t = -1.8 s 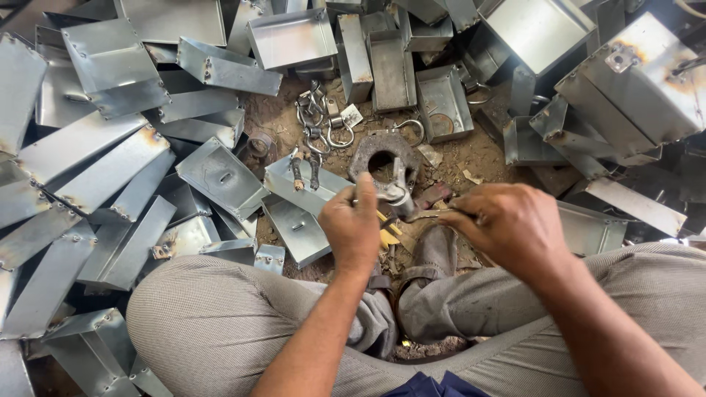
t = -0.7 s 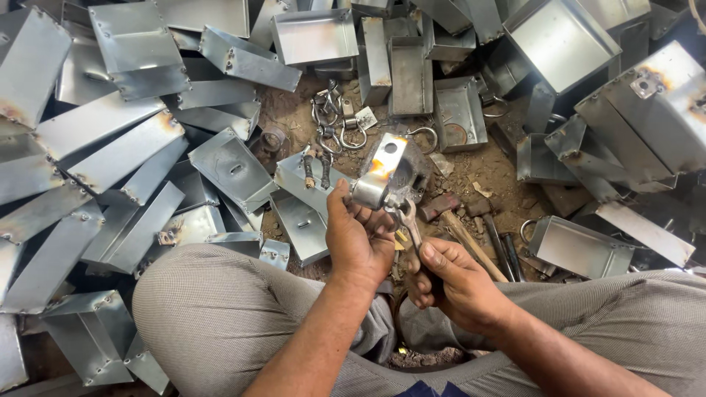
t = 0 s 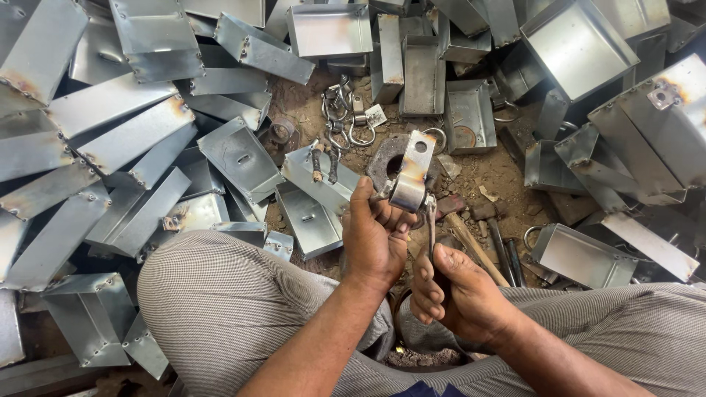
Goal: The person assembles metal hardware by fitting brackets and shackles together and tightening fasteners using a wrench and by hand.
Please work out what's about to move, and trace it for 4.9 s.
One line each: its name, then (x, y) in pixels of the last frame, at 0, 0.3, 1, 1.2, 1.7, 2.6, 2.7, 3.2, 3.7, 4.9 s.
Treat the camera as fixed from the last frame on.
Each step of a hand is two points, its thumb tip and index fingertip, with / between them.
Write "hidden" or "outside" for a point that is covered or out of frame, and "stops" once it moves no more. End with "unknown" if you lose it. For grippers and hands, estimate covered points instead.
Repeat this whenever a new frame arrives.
steel shackle with bracket: (408, 190) (409, 190) (410, 190) (406, 189) (387, 175) (413, 177) (410, 185) (438, 227) (424, 220) (411, 238)
open-end wrench: (430, 235) (432, 235) (432, 233) (429, 233) (492, 197) (488, 185) (487, 183) (485, 177) (543, 165) (550, 176)
left hand: (362, 182)/(371, 215) (363, 182)/(370, 219) (366, 183)/(374, 212) (365, 182)/(374, 207) (343, 171)/(354, 207) (360, 174)/(368, 214) (365, 174)/(372, 214) (398, 192)/(397, 227) (382, 185)/(382, 222) (392, 193)/(370, 233)
right hand: (443, 245)/(432, 275) (445, 244)/(434, 274) (444, 244)/(435, 275) (441, 246)/(433, 274) (487, 216)/(473, 216) (557, 244)/(531, 239) (499, 245)/(482, 249) (511, 189)/(477, 202) (554, 190)/(524, 187) (557, 199)/(542, 194)

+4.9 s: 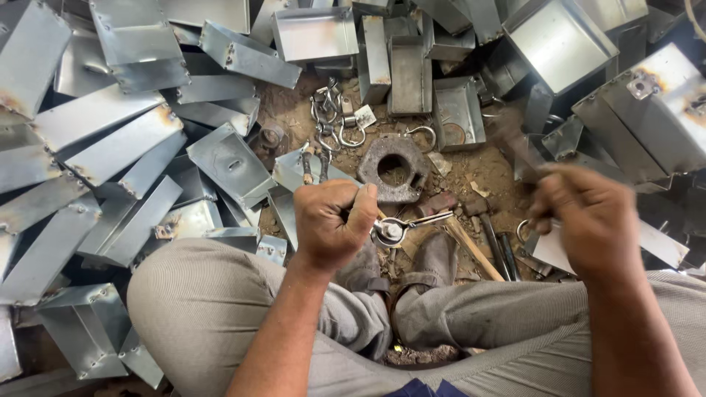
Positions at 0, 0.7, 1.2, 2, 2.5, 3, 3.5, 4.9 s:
steel shackle with bracket: (393, 229) (392, 262) (392, 267) (397, 267) (415, 217) (396, 204) (415, 201) (408, 186)
open-end wrench: (527, 163) (572, 191) (605, 212) (546, 227) (516, 235) (530, 241) (540, 207) (436, 246)
left hand: (371, 186)/(353, 227) (375, 201)/(352, 233) (370, 204)/(349, 236) (372, 193)/(369, 231) (389, 183)/(387, 178) (360, 174)/(367, 172) (369, 179)/(376, 181) (347, 178)/(358, 177)
right hand: (535, 185)/(522, 181) (602, 266)/(588, 281) (583, 251)/(549, 262) (590, 289)/(564, 310) (526, 277)/(511, 283) (533, 251)/(527, 243) (509, 225)/(499, 236) (445, 264)/(431, 277)

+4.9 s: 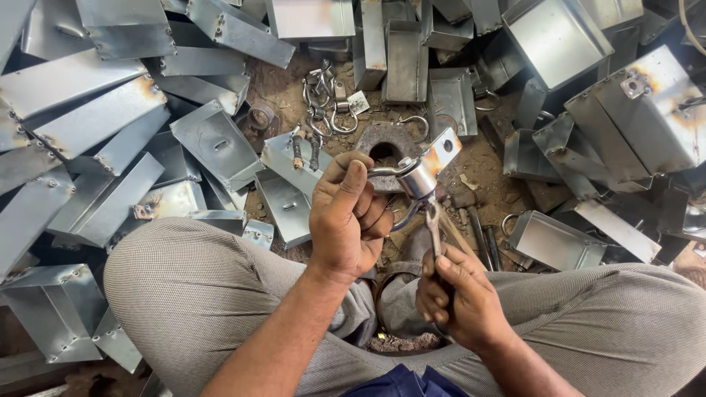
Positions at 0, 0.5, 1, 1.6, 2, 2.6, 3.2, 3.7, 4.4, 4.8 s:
steel shackle with bracket: (416, 178) (432, 188) (430, 192) (434, 200) (437, 199) (444, 206) (440, 214) (423, 205) (410, 206) (414, 200)
open-end wrench: (436, 240) (441, 244) (444, 244) (454, 246) (461, 243) (475, 243) (470, 249) (453, 258) hidden hidden
left hand: (354, 167)/(365, 166) (370, 180)/(388, 179) (376, 186)/(391, 187) (378, 184)/(397, 190) (381, 182)/(399, 191) (389, 178)/(404, 189) (389, 178)/(402, 189) (372, 173)/(381, 181) (378, 168)/(384, 180) (378, 172)/(383, 182)
right hand: (445, 258)/(430, 271) (448, 257)/(431, 276) (450, 258)/(437, 275) (456, 257)/(457, 277) (463, 252)/(475, 268) (476, 250)/(487, 257) (473, 259)/(467, 245) (460, 272)/(453, 277) (525, 257)/(520, 258) (515, 265)/(508, 271)

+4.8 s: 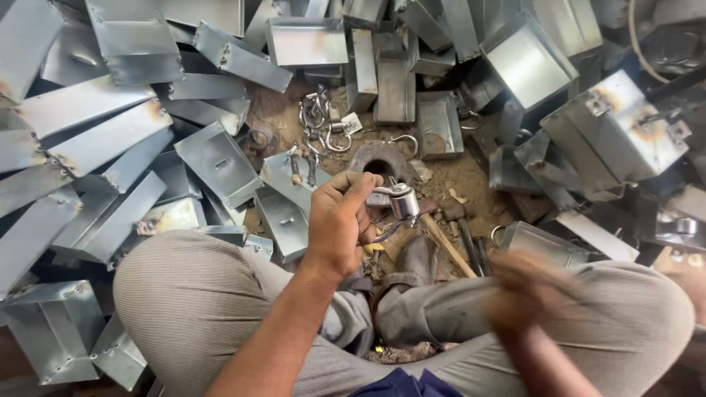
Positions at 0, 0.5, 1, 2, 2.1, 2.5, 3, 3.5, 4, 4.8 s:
steel shackle with bracket: (402, 203) (414, 213) (400, 205) (385, 213) (386, 211) (372, 202) (299, 128) (300, 118) stops
open-end wrench: hidden (420, 262) (469, 216) (438, 243) (451, 237) (489, 228) (496, 235) (469, 237) (490, 222) hidden
left hand: (368, 180)/(373, 189) (372, 186)/(381, 195) (374, 182)/(376, 188) (359, 180)/(372, 172) (365, 178)/(381, 171) (386, 216)/(385, 200) (301, 122)/(289, 106) (367, 189)/(368, 167) (405, 290)/(411, 252) (389, 308)/(394, 272)
right hand: (498, 264)/(492, 271) (441, 259)/(427, 267) (477, 233)/(462, 243) (444, 266)/(425, 271) (458, 261)/(437, 267) (491, 248)/(476, 253) (500, 258)/(484, 260) (475, 260)/(455, 257) (475, 245)/(465, 223) (416, 151)/(410, 137)

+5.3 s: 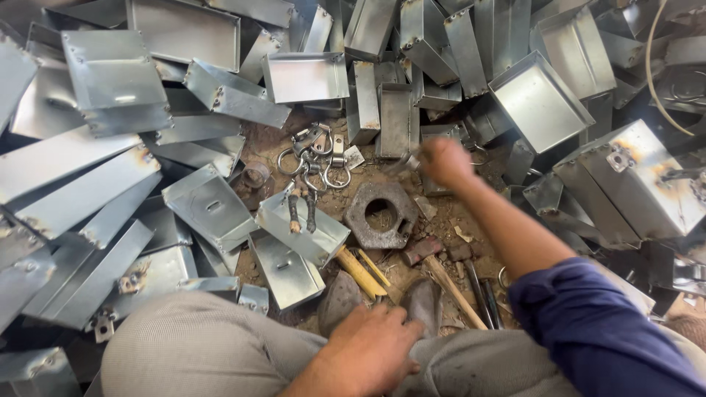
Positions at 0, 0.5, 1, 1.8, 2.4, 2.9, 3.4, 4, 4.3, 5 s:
open-end wrench: hidden hidden (512, 208) (460, 275) (433, 288) (437, 295) (414, 322) (427, 329) (442, 305) (415, 327)
steel shackle with bracket: (408, 164) (395, 211) (439, 199) (389, 251) (403, 259) (408, 269) (391, 292) (397, 311) (391, 276) (391, 291)
left hand: (414, 376)/(413, 336) (412, 383)/(407, 351) (437, 296)/(414, 258) (361, 236)/(392, 247) (391, 256)/(405, 251) (393, 263)/(412, 255) (365, 258)/(406, 285) (389, 264)/(409, 313) (366, 241)/(394, 284) (361, 290)/(403, 282)
right hand: (420, 157)/(423, 157) (410, 216)/(412, 212) (496, 214)/(473, 217) (461, 293)/(438, 269) (438, 305)/(433, 277) (443, 315)/(438, 279) (422, 338)/(420, 345) (436, 337)/(453, 358) (442, 318)/(454, 344) (425, 339)/(418, 372)

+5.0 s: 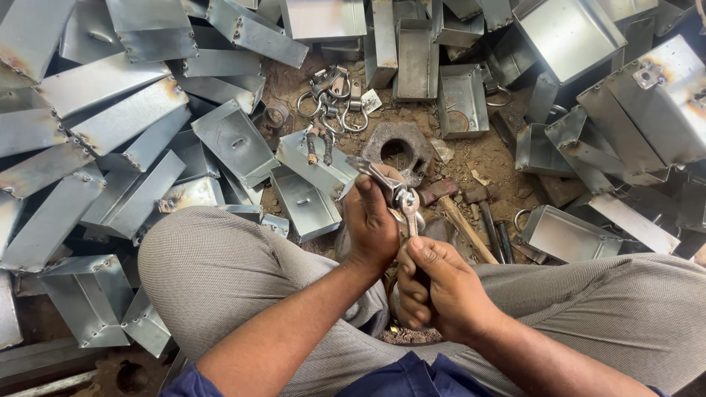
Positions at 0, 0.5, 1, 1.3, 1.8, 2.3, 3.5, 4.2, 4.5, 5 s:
open-end wrench: (414, 229) (421, 220) (426, 217) (427, 211) (413, 219) (418, 220) (474, 205) (450, 194) (458, 184) (449, 188)
steel shackle with bracket: (392, 193) (394, 181) (397, 181) (394, 174) (394, 173) (398, 182) (401, 179) (408, 170) (406, 166) (409, 164)
left hand: (359, 180)/(403, 189) (366, 166)/(393, 193) (370, 153)/(392, 198) (364, 151)/(381, 197) (368, 167)/(388, 183) (374, 173)/(388, 193) (387, 150)/(394, 192) (400, 160)/(415, 159) (380, 149)/(414, 156) (350, 143)/(404, 152)
right hand: (422, 240)/(414, 269) (427, 232)/(431, 266) (434, 224)/(443, 257) (436, 223)/(438, 256) (421, 231)/(418, 269) (430, 231)/(429, 270) (454, 223)/(470, 226) (432, 209)/(430, 217) (445, 198)/(438, 204) (473, 211)/(471, 210)

